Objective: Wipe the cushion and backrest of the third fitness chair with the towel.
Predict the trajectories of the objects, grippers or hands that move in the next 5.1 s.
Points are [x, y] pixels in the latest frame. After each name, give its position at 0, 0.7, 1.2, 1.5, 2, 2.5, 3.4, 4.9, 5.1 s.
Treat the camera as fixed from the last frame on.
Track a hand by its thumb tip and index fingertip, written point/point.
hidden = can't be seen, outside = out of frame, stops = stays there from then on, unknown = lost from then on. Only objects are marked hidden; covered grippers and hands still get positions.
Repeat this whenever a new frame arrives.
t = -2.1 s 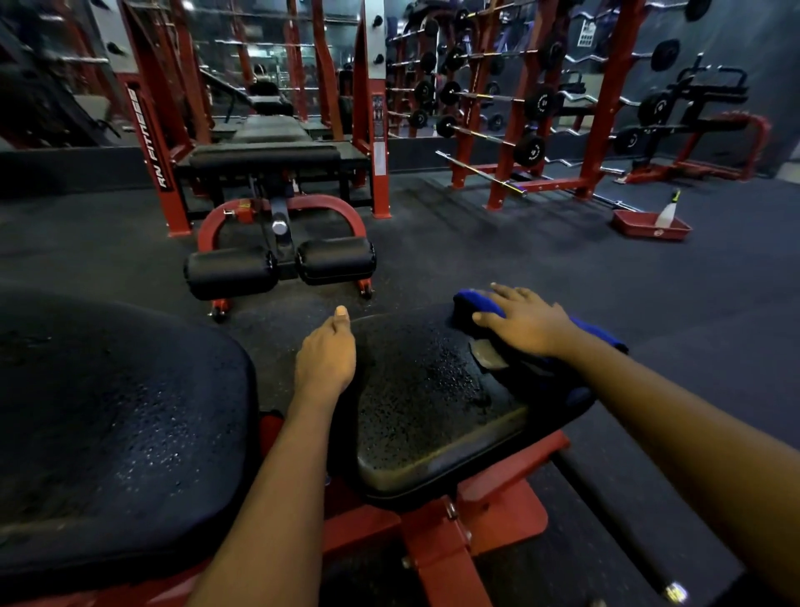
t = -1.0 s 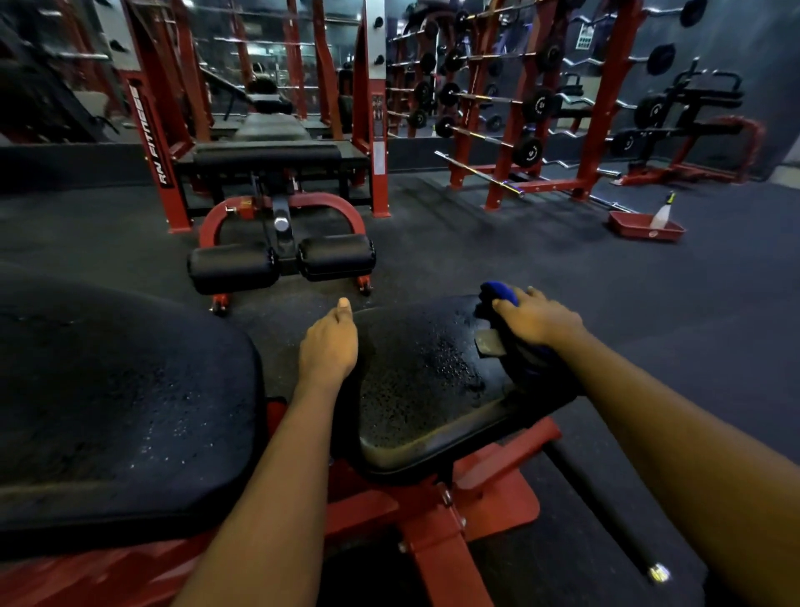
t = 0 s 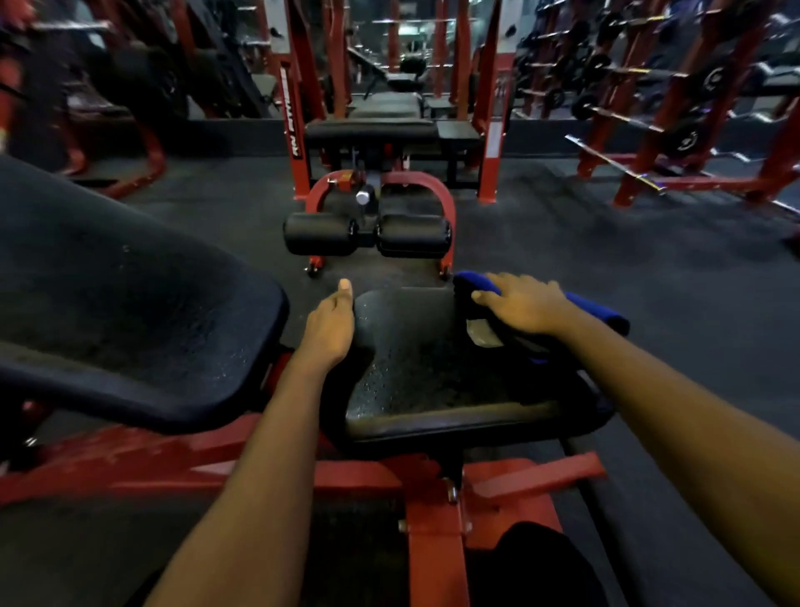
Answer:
blue towel: [531, 322] [522, 322] [540, 356] [552, 353] [542, 340] [498, 324] [494, 358] [473, 318] [537, 326]
left hand: [343, 283]/[353, 295] [334, 300]/[343, 311] [331, 301]/[341, 309] [333, 303]/[340, 309] [330, 304]/[338, 308] [332, 306]/[340, 311] [329, 303]/[340, 309] [313, 301]/[336, 314] [313, 300]/[341, 314]
right hand: [474, 293]/[475, 277] [465, 292]/[464, 276] [472, 329]/[470, 296] [489, 318]/[495, 292] [480, 307]/[485, 282] [440, 292]/[452, 272] [423, 319]/[426, 288] [422, 287]/[435, 269] [491, 288]/[505, 278]

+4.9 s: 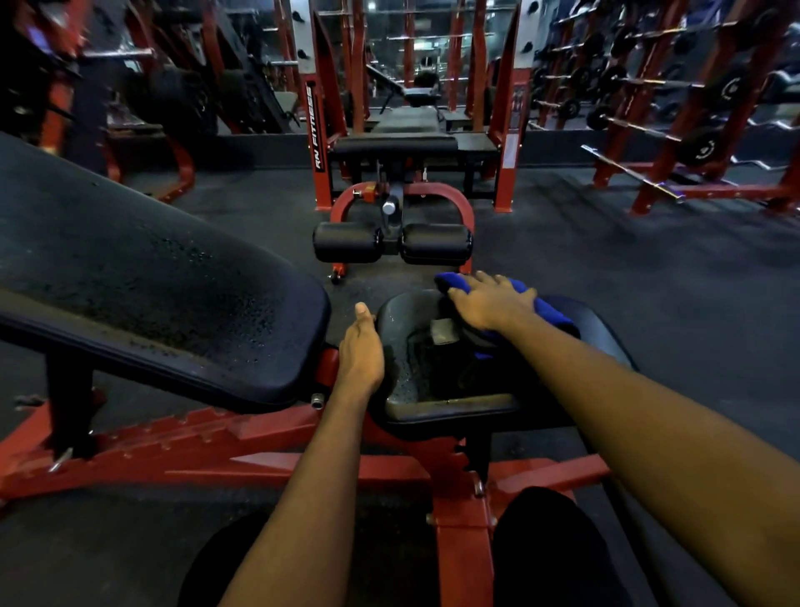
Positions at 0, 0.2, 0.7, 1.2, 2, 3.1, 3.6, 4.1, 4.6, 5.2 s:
blue towel: [500, 318] [561, 325] [503, 372] [442, 369] [419, 386] [408, 332] [404, 321] [407, 329] [397, 399] [397, 410]
left hand: [357, 301]/[374, 314] [358, 300]/[378, 314] [357, 298]/[380, 317] [548, 330]/[478, 313] [461, 366]/[438, 321] [417, 322]/[405, 299] [445, 307]/[434, 282] [449, 311]/[438, 292] [407, 377]/[396, 335] [397, 378]/[377, 345]
right hand: [454, 289]/[463, 273] [518, 290]/[529, 281] [437, 340]/[452, 308] [618, 317]/[624, 340] [618, 319]/[626, 345] stops

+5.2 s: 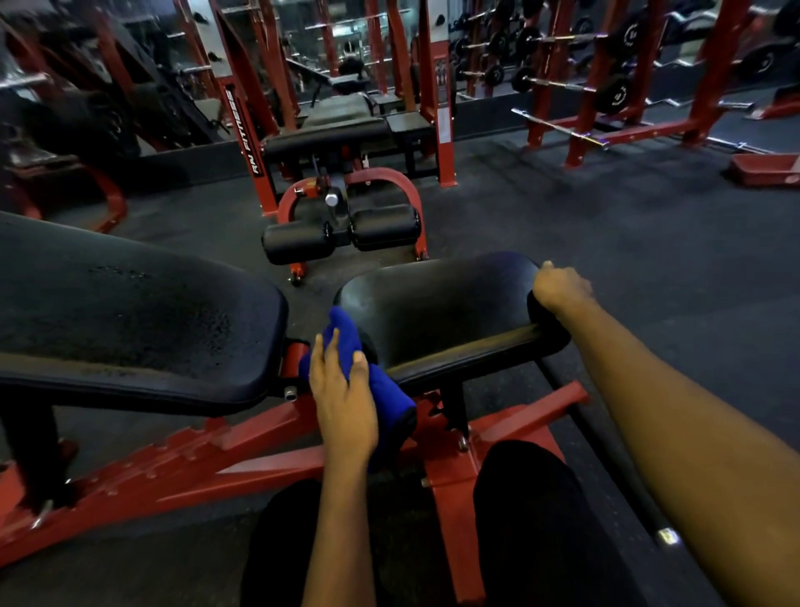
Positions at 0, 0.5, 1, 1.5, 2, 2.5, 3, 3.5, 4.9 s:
blue towel: [362, 382] [351, 318] [348, 295] [367, 282] [373, 284] [377, 280] [394, 278] [417, 278] [448, 265]
left hand: [357, 353]/[334, 327] [355, 297]/[346, 282] [348, 275]/[354, 273] [367, 269]/[372, 273] [373, 253]/[367, 270] [383, 256]/[373, 261] [411, 253]/[406, 253] [458, 248]/[451, 245] [337, 281]/[344, 295]
right hand: [549, 262]/[565, 283] [552, 262]/[568, 281] [549, 264]/[562, 285] [550, 261]/[567, 282] [548, 263]/[563, 282] [546, 263]/[562, 283] [548, 265]/[565, 283] [547, 264]/[563, 283] [422, 244]/[447, 248]

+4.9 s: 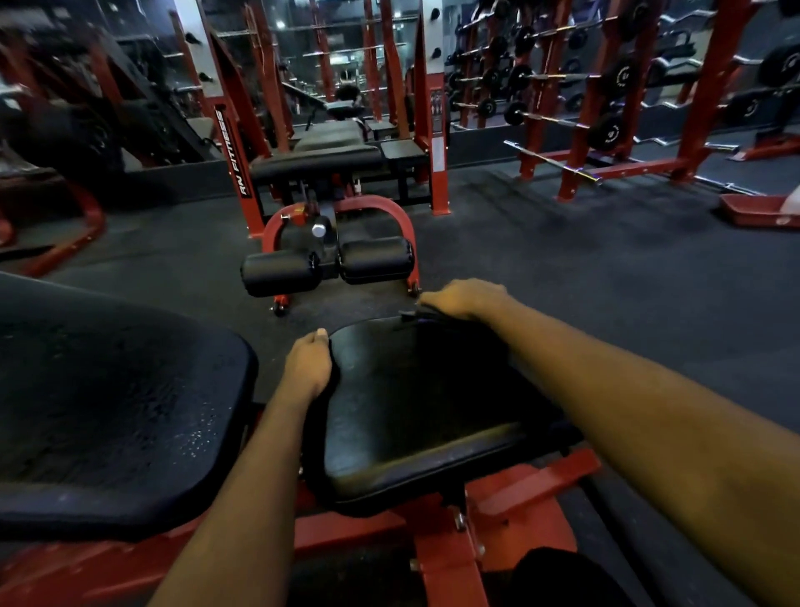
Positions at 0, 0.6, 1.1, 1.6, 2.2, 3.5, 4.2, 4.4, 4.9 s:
blue towel: [448, 318] [457, 319] [576, 378] [567, 395] [549, 415] [519, 384] [369, 404] [351, 428] [173, 441]
left hand: [318, 333]/[326, 347] [320, 331]/[324, 337] [318, 333]/[323, 343] [318, 335]/[326, 338] [320, 335]/[329, 337] [317, 338]/[329, 336] [229, 289]/[250, 308] [188, 279]/[216, 303] outside
right hand: [418, 295]/[446, 297] [436, 295]/[452, 295] [570, 346]/[576, 347] [573, 373]/[574, 353] [509, 406]/[533, 380] [463, 372]/[450, 345] [303, 422]/[296, 388] [280, 423]/[284, 404] [116, 432]/[143, 371]

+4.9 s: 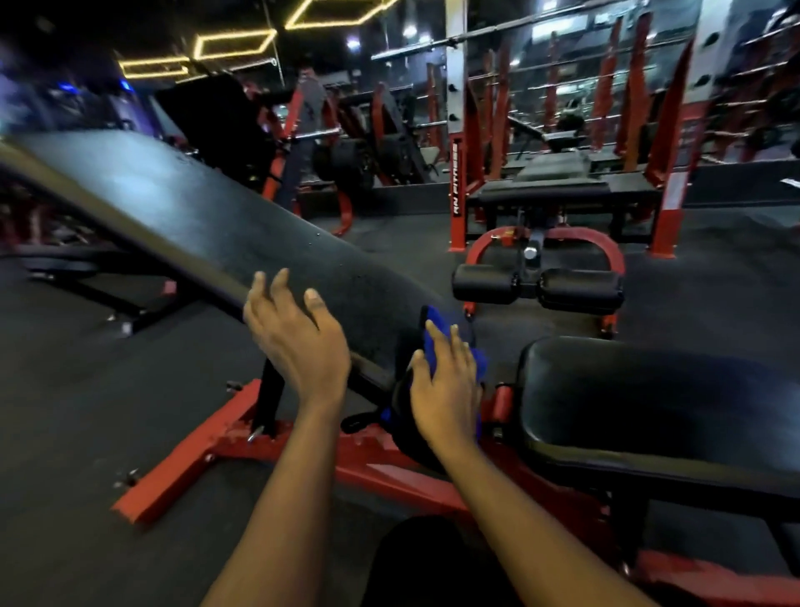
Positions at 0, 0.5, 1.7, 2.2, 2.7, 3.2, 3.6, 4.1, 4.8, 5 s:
blue towel: [440, 369] [451, 338] [433, 328] [437, 356] [407, 355] [384, 355] [345, 330] [397, 298] [455, 333] [423, 308]
left hand: [307, 293]/[284, 275] [284, 293]/[236, 293] [280, 304]/[236, 299] [279, 305]/[236, 299] [261, 309]/[236, 295] [203, 267]/[166, 265] [196, 264]/[166, 259] [202, 262]/[167, 261] stops
right hand: [416, 350]/[432, 320] [435, 308]/[448, 289] [407, 308]/[413, 280] [410, 355]/[415, 318] [379, 357]/[373, 319] [352, 382]/[337, 338] [304, 349]/[289, 310] [369, 284]/[368, 262] [438, 316]/[456, 302] [398, 279]/[402, 266]

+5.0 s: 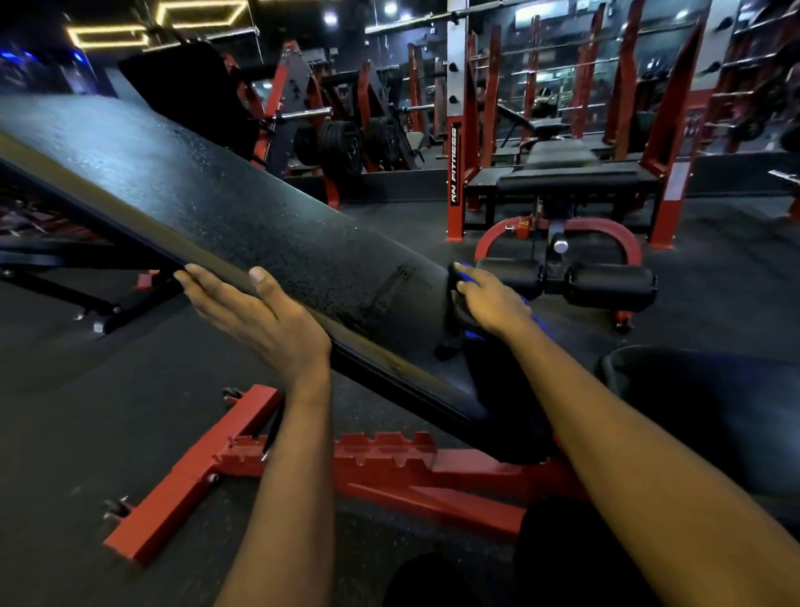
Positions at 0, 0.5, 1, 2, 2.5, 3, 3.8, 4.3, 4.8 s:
blue towel: [485, 315] [479, 328] [469, 310] [409, 267] [397, 258] [404, 267] [403, 300] [402, 323] [372, 319]
left hand: [250, 273]/[194, 271] [249, 272]/[194, 271] [263, 270]/[201, 271] [267, 276]/[208, 271] [265, 275]/[205, 271] [256, 280]/[206, 270] [187, 236]/[135, 238] [184, 243]/[140, 237] [152, 250]/[139, 235]
right hand: [458, 282]/[456, 266] [454, 310]/[459, 273] [426, 292]/[424, 258] [384, 250]/[374, 221] [374, 243]/[360, 216] [376, 264]/[359, 233] [371, 307]/[342, 268] [367, 337]/[329, 296] [323, 333]/[281, 290]

